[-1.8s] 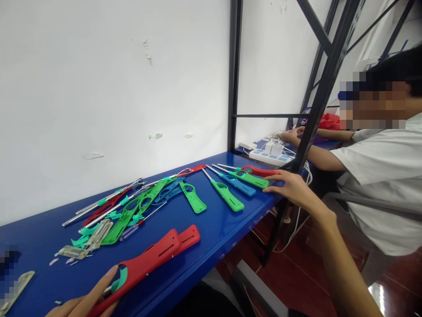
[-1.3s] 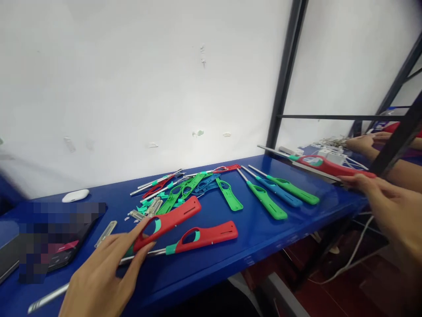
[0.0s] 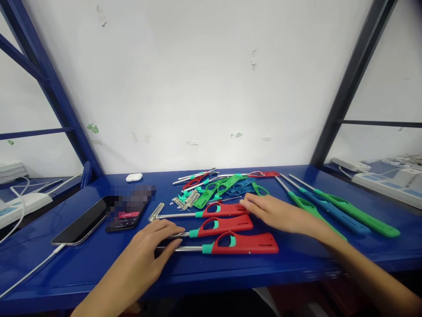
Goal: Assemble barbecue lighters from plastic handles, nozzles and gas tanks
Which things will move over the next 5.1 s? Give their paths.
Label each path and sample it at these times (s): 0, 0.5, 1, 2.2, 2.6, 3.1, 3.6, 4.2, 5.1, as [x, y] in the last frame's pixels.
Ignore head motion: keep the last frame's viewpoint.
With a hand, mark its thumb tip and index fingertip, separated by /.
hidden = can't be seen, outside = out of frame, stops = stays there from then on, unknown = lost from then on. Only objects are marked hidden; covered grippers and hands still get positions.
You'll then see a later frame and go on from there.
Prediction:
red barbecue lighter: [221, 246] [221, 246] [221, 246] [221, 246] [221, 246] [221, 246] [221, 246] [221, 246] [209, 248]
screwdriver with clear and red handle: hidden hidden [245, 171] [315, 224] [315, 221] [314, 219] [320, 219] [309, 207] [282, 211]
left hand: [180, 236]/[185, 232] [181, 209]/[188, 212] [188, 203]/[188, 208] [267, 215]/[258, 224] [266, 217]/[261, 224] [265, 218]/[263, 225] [272, 221]/[270, 228] [272, 228]/[275, 233] [269, 235]/[279, 243]
right hand: [243, 200]/[251, 213] [231, 194]/[230, 201] [254, 178]/[247, 161] [299, 219]/[339, 202] [302, 216]/[335, 200] [304, 214]/[334, 199] [309, 212]/[341, 197] [297, 209]/[332, 172] [287, 214]/[284, 185]

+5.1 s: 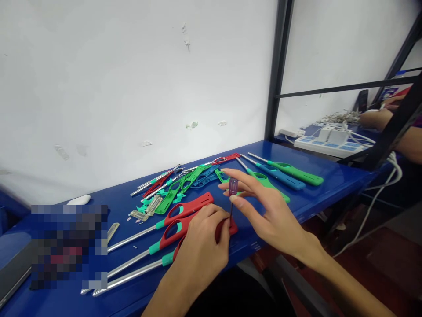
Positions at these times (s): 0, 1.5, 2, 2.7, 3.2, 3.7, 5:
red barbecue lighter: [174, 255] [163, 268] [163, 268] [162, 271] [163, 270] [162, 270] [169, 267]
screwdriver with clear and red handle: [233, 195] [218, 206] [215, 212] [216, 213] [215, 217] [216, 213] hidden
left hand: [227, 221]/[237, 225] [224, 241]/[226, 232] [225, 240]/[228, 231] [224, 241]/[227, 232] [225, 240]/[228, 232] [225, 241]/[227, 231] [219, 263]/[236, 240]
right hand: [232, 199]/[223, 172] [216, 193]/[206, 192] [209, 207]/[201, 204] [212, 205]/[200, 201] [211, 207]/[202, 201] [213, 205]/[209, 203] [225, 231]/[234, 246]

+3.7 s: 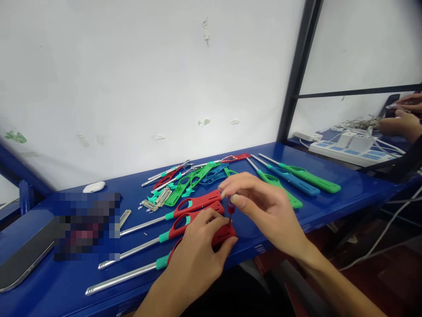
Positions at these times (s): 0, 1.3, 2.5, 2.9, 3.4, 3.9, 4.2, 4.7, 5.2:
red barbecue lighter: [171, 258] [175, 257] hidden [293, 185] stops
screwdriver with clear and red handle: [231, 208] hidden hidden hidden [216, 176] [212, 170] [211, 170] [208, 173] [211, 171]
left hand: [233, 237]/[236, 228] [226, 257]/[245, 238] [140, 232]/[144, 239] [155, 204]/[159, 211] [196, 200]/[199, 201] [202, 201]/[202, 203] stops
right hand: [228, 200]/[225, 198] [235, 228]/[242, 244] unknown

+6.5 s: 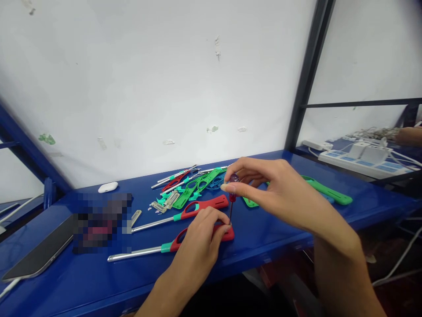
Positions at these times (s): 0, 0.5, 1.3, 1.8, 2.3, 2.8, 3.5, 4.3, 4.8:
screwdriver with clear and red handle: [233, 196] [235, 195] [236, 194] [234, 198] [232, 200] [231, 202] [233, 206] [229, 209] [230, 208]
left hand: [224, 224]/[229, 229] [225, 222]/[230, 223] [224, 221]/[231, 208] [225, 223]/[233, 213] [228, 224]/[234, 222] [227, 221]/[235, 221] [231, 224]/[239, 225] [229, 223]/[237, 226] [228, 224]/[235, 226]
right hand: [224, 187]/[227, 187] [226, 185]/[231, 186] [229, 186]/[233, 186] [225, 191]/[228, 192] [219, 197]/[230, 197] [224, 187]/[223, 194] [217, 197]/[237, 199] [228, 196]/[221, 199] [228, 195]/[220, 202]

